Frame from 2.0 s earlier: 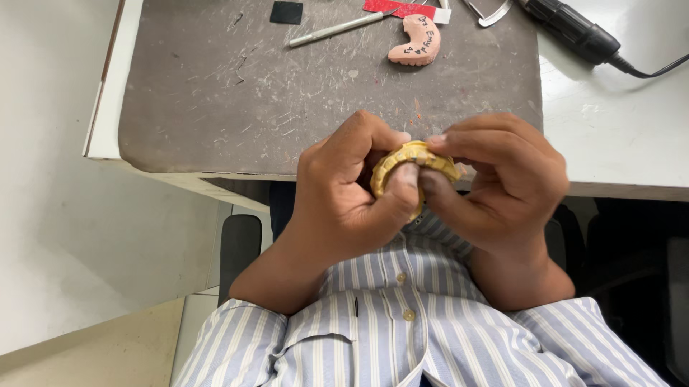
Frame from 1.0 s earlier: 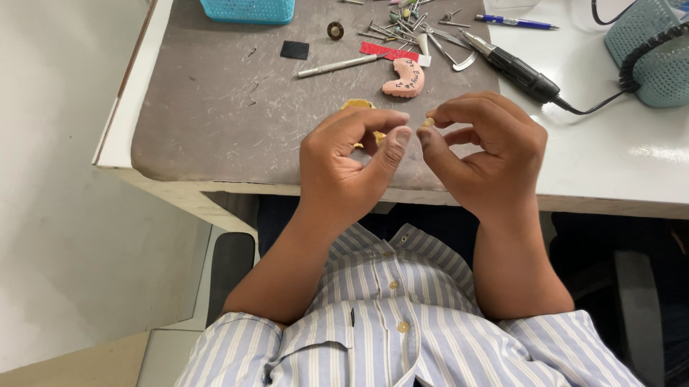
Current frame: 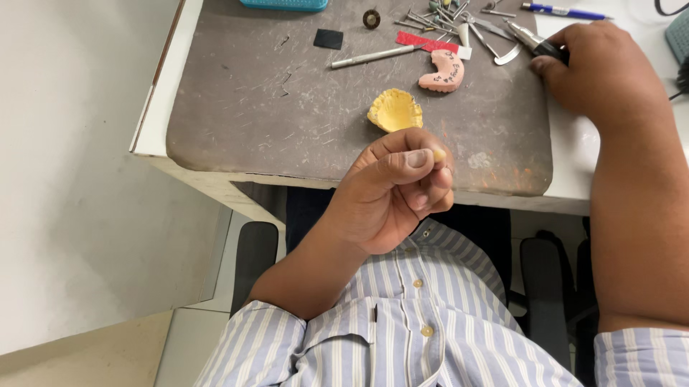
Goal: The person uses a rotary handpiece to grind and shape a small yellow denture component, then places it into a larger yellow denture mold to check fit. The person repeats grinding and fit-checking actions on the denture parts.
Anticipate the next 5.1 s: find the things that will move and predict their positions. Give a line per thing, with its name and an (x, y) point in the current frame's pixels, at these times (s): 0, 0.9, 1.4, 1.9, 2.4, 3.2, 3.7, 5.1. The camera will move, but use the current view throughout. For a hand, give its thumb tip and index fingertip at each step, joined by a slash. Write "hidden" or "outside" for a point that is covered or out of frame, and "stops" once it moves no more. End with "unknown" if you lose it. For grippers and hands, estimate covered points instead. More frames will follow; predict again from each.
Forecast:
small yellow denture tooth: (439, 155) (463, 159) (471, 175) (474, 177) stops
black and silver rotary handpiece: (551, 51) (507, 143) (497, 156) stops
left hand: (417, 153)/(427, 167) (446, 163)/(450, 171) (455, 178)/(452, 187) (457, 181)/(455, 190) (457, 182)/(456, 192) (461, 180)/(461, 193) stops
right hand: (541, 69)/(557, 56) (465, 177)/(501, 151) (461, 199)/(497, 162) (467, 206)/(495, 165) (467, 209)/(496, 164) (471, 205)/(498, 161) (470, 199)/(498, 162) (466, 194)/(498, 160)

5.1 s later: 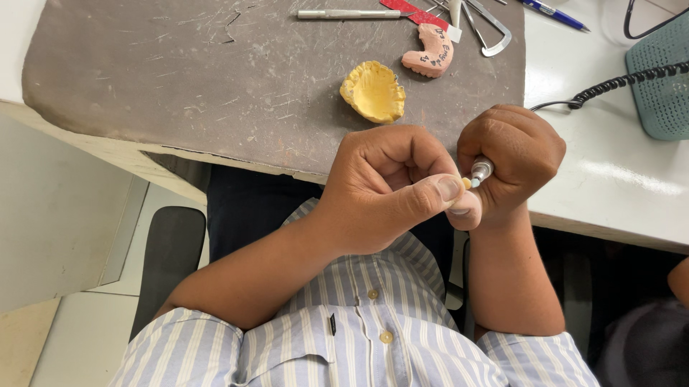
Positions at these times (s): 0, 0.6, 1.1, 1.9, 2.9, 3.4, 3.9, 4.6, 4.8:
small yellow denture tooth: (466, 184) (466, 184) (466, 184) (466, 182) (465, 182) (464, 181) (459, 179) (450, 179) (451, 179)
left hand: (447, 182)/(442, 194) (447, 184)/(442, 196) (448, 183)/(440, 197) (449, 184)/(443, 194) (449, 183)/(440, 194) (447, 182)/(438, 194) (442, 180)/(433, 193) (433, 180)/(430, 182) (434, 180)/(429, 188)
right hand: (453, 205)/(476, 164) (452, 204)/(477, 166) (453, 211)/(475, 167) (452, 207)/(475, 166) (451, 206)/(473, 164) (453, 204)/(475, 165) (449, 208)/(471, 163) (436, 212)/(468, 162) (441, 214)/(468, 163)

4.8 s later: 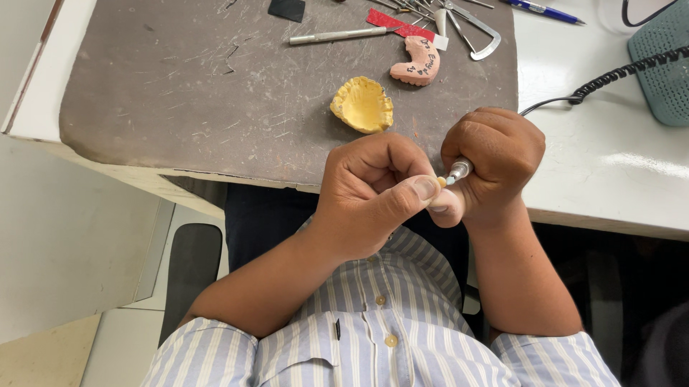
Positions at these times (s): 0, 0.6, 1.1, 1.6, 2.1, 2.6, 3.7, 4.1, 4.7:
small yellow denture tooth: (441, 182) (442, 179) (439, 176) (439, 179) (434, 170) (433, 180) (434, 175) (443, 184) (442, 181)
black and silver rotary handpiece: (465, 164) (465, 163) (462, 163) (462, 164) (489, 169) (494, 192) (475, 164) (470, 164) (468, 163)
left hand: (425, 184)/(422, 192) (427, 181)/(423, 190) (422, 178)/(418, 187) (423, 182)/(418, 192) (425, 188)/(416, 181) (423, 194)/(418, 177) (422, 191)/(415, 191) (424, 196)/(419, 192) (428, 190)/(418, 198)
right hand: (433, 216)/(463, 165) (434, 213)/(463, 165) (431, 212)/(462, 165) (426, 214)/(462, 165) (425, 188)/(473, 172) (420, 204)/(475, 166) (431, 203)/(465, 165) (440, 224)/(463, 166) (442, 217)/(462, 167)

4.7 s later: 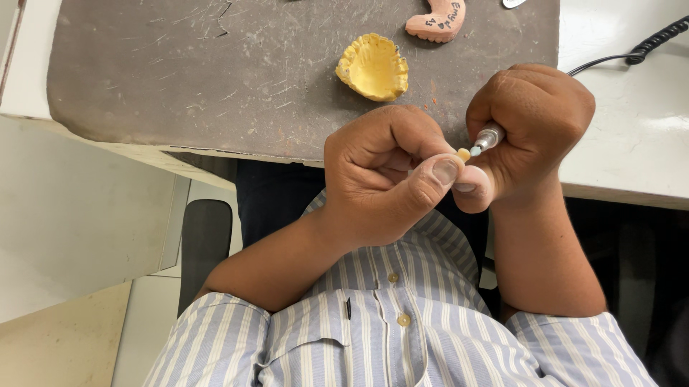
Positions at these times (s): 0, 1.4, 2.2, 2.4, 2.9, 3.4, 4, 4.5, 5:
small yellow denture tooth: (463, 155) (458, 159) (444, 154) (451, 159) (456, 157) (451, 152) (451, 144) (455, 141) (446, 140)
left hand: (447, 165)/(435, 175) (442, 166)/(436, 175) (431, 160)/(429, 156) (438, 163)/(434, 154) (443, 163)/(441, 157) (437, 159)/(438, 153) (438, 155)/(436, 154) (442, 150)/(435, 151) (433, 149)/(429, 152)
right hand: (461, 196)/(487, 136) (454, 201)/(486, 138) (439, 172)/(485, 143) (445, 185)/(484, 142) (448, 193)/(482, 137) (446, 188)/(483, 137) (447, 175)/(483, 132) (446, 165)/(485, 131) (443, 166)/(481, 129)

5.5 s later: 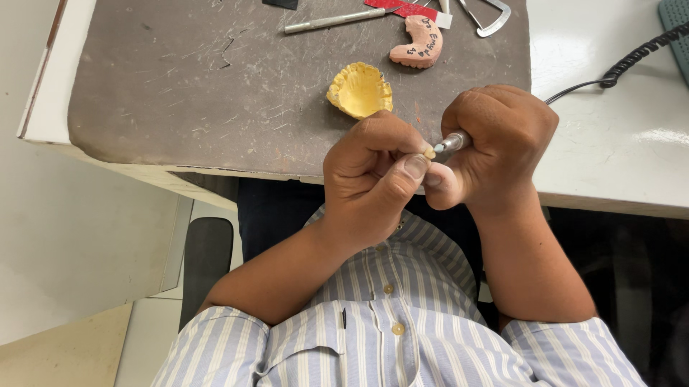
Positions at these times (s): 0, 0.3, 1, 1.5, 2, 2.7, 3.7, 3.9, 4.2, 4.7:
yellow denture mold: (360, 90) (360, 90) (360, 90) (360, 90) (360, 90) (360, 90) (378, 94) (383, 90) (388, 94) (389, 92)
small yellow denture tooth: (430, 153) (428, 152) (421, 145) (401, 137) (431, 159) (480, 97) (406, 69) (406, 72) (410, 78) (417, 89)
black and silver rotary handpiece: (460, 140) (459, 143) (456, 141) (542, 50) (529, 76) (561, 90) stops
left hand: (417, 163)/(416, 161) (418, 161)/(415, 162) (409, 153)/(411, 148) (380, 137)/(394, 155) (425, 177)/(416, 173) (418, 137)/(420, 86) (385, 105)/(382, 41) (382, 95)/(376, 56) (395, 95)/(380, 60) (403, 93)/(394, 62)
right hand: (423, 179)/(463, 145) (424, 175)/(462, 144) (422, 167)/(463, 145) (548, 58)/(538, 60) (502, 80)/(513, 51) (479, 98)/(483, 94) (409, 74)/(415, 63) (409, 79)/(418, 68) (402, 77)/(415, 67) (409, 81)/(415, 67)

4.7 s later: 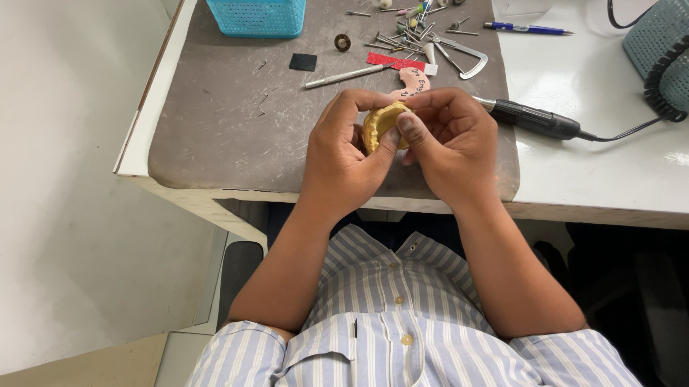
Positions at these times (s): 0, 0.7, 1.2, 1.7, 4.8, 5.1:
yellow denture mold: (386, 127) (415, 157) (420, 160) (425, 144) (438, 162) (432, 161)
small yellow denture tooth: (409, 123) (417, 135) hidden hidden hidden hidden
left hand: (398, 127)/(389, 104) (420, 177)/(403, 137) (428, 175)/(421, 151) (423, 144)/(417, 134) (418, 147)/(409, 155) (423, 143)/(421, 132)
right hand: (402, 117)/(408, 107) (458, 149)/(444, 139) (449, 167)/(449, 145) (477, 122)/(449, 115) (450, 382)/(453, 356) (450, 328)/(453, 304)

